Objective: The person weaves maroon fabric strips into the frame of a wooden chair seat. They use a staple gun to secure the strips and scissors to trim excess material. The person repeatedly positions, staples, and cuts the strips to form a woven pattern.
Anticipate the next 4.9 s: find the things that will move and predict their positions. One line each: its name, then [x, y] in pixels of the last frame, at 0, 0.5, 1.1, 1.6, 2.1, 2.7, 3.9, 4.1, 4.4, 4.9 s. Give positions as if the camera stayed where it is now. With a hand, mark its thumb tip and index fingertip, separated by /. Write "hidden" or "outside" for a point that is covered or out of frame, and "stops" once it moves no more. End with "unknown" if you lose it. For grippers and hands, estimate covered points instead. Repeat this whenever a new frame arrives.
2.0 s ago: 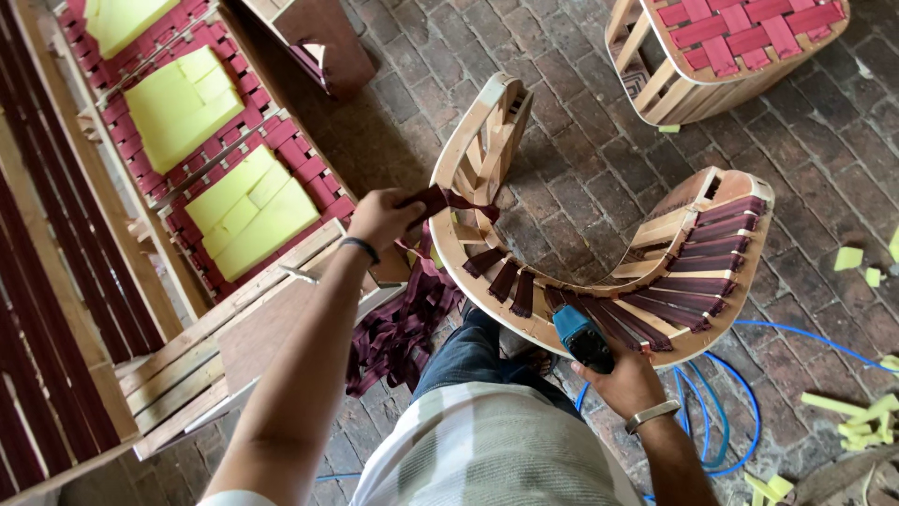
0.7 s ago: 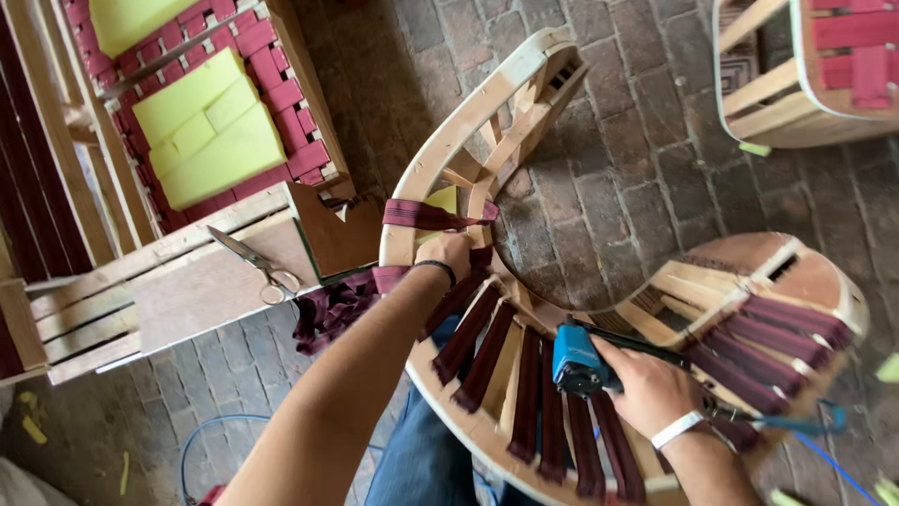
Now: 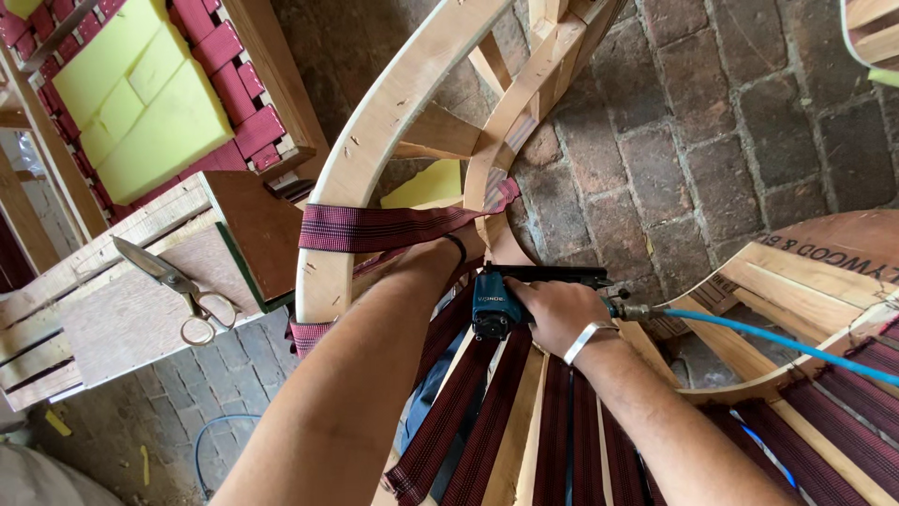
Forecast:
blue pneumatic staple gun: [497, 301] [494, 286] [490, 280] [493, 278] [499, 266] [495, 268] [475, 289] [474, 285] [494, 311] [500, 315]
long maroon webbing strip: [312, 337] [320, 336] [317, 363] [318, 364] [316, 358] [311, 365] [285, 330] stops
curved wooden chair frame: [541, 394] [541, 394] [541, 394] [541, 394] [541, 394] [541, 394] [461, 414] [461, 412] [478, 429] [501, 437]
left hand: [468, 239]/[469, 238] [469, 233]/[470, 233] [477, 218]/[479, 218] [489, 207]/[507, 207] [497, 218]/[474, 217] [504, 217]/[472, 220] [363, 305]/[338, 236] [362, 308]/[339, 238] [362, 308]/[341, 241] [369, 309]/[348, 240]
right hand: [537, 313]/[510, 279] [533, 296]/[502, 269] [520, 290]/[503, 271] [528, 293]/[531, 283] [532, 285]/[526, 269] [526, 285]/[525, 269] [509, 292]/[512, 289] [516, 296]/[513, 287] [532, 327]/[519, 304] [531, 325]/[513, 300]

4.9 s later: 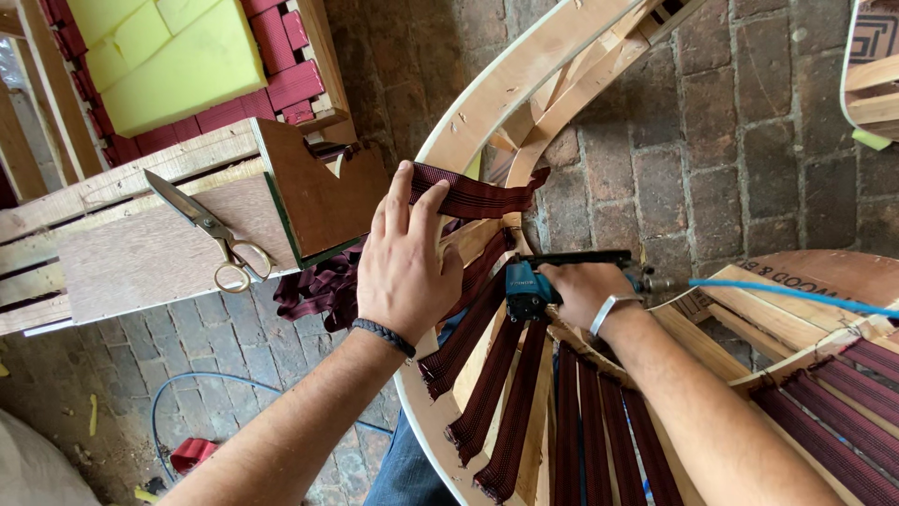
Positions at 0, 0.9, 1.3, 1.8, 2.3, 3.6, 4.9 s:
blue pneumatic staple gun: [530, 285] [514, 266] [586, 339] [619, 436] [462, 436] [456, 402] [400, 383]
long maroon webbing strip: [323, 288] [323, 288] [323, 288] [323, 288] [490, 229] [464, 250] [474, 282]
curved wooden chair frame: [555, 379] [537, 362] [547, 378] [559, 388] [561, 357] stops
left hand: [443, 252]/[437, 182] [443, 250]/[436, 180] [441, 252]/[422, 182] [445, 244]/[425, 193] [481, 282]/[485, 245] [407, 298]/[383, 319] [420, 296]/[424, 295]
right hand: [559, 295]/[542, 272] [553, 278]/[549, 268] [612, 379]/[601, 320] [612, 491]/[647, 444] [425, 451]/[453, 451] [407, 383]/[402, 389] [345, 361]/[403, 340]

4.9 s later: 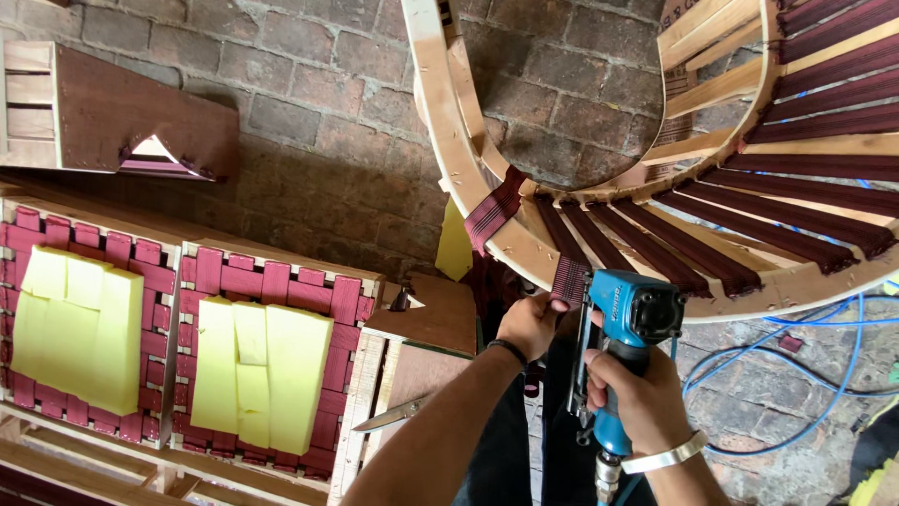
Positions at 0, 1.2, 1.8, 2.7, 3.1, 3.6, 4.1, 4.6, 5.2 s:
blue pneumatic staple gun: [627, 330] [655, 326] [636, 318] outside outside outside hidden hidden hidden
long maroon webbing strip: [567, 275] [586, 273] [568, 267] [486, 305] stops
curved wooden chair frame: [667, 232] [667, 232] [667, 232] [629, 248] [698, 242] stops
left hand: [562, 305]/[562, 304] [570, 302]/[565, 299] [559, 292]/[556, 291] [722, 281]/[708, 252] [880, 302]/[862, 279] [851, 276]/[822, 260] [794, 321]/[771, 307] [611, 395]/[604, 383] [449, 341]/[437, 354]
right hand: [589, 357]/[593, 317] [613, 350]/[613, 320] [605, 348]/[614, 353] outside outside outside outside [860, 318]/[854, 283] [608, 362]/[589, 332]

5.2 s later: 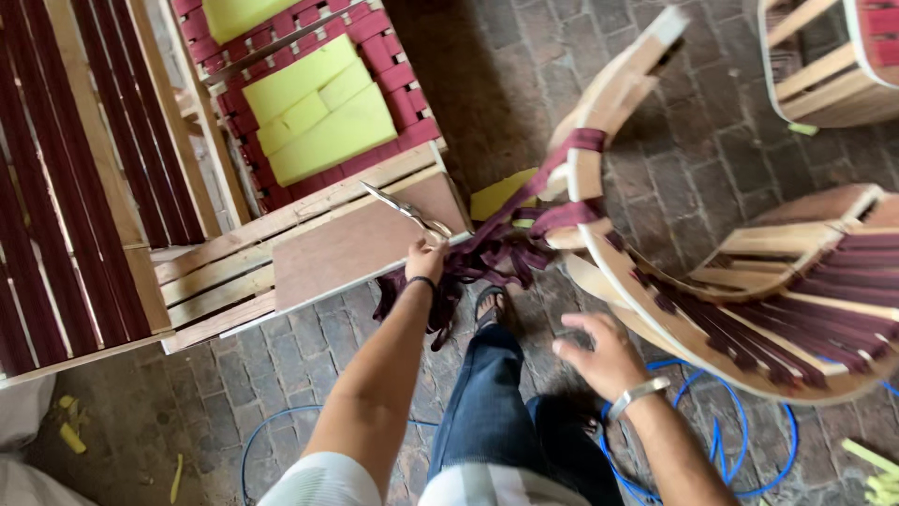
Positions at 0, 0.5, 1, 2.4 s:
large brass-handled scissors: [413, 216] [375, 209] [555, 244] [612, 252]
long maroon webbing strip: [494, 256] [494, 256] [494, 256] [508, 236]
left hand: [444, 242]/[423, 242] [408, 229]/[391, 230] [559, 286]/[558, 262] [534, 218]/[520, 216]
right hand: [557, 343]/[564, 317] [521, 326]/[529, 308] [562, 317]/[565, 296] [605, 297]/[602, 323]

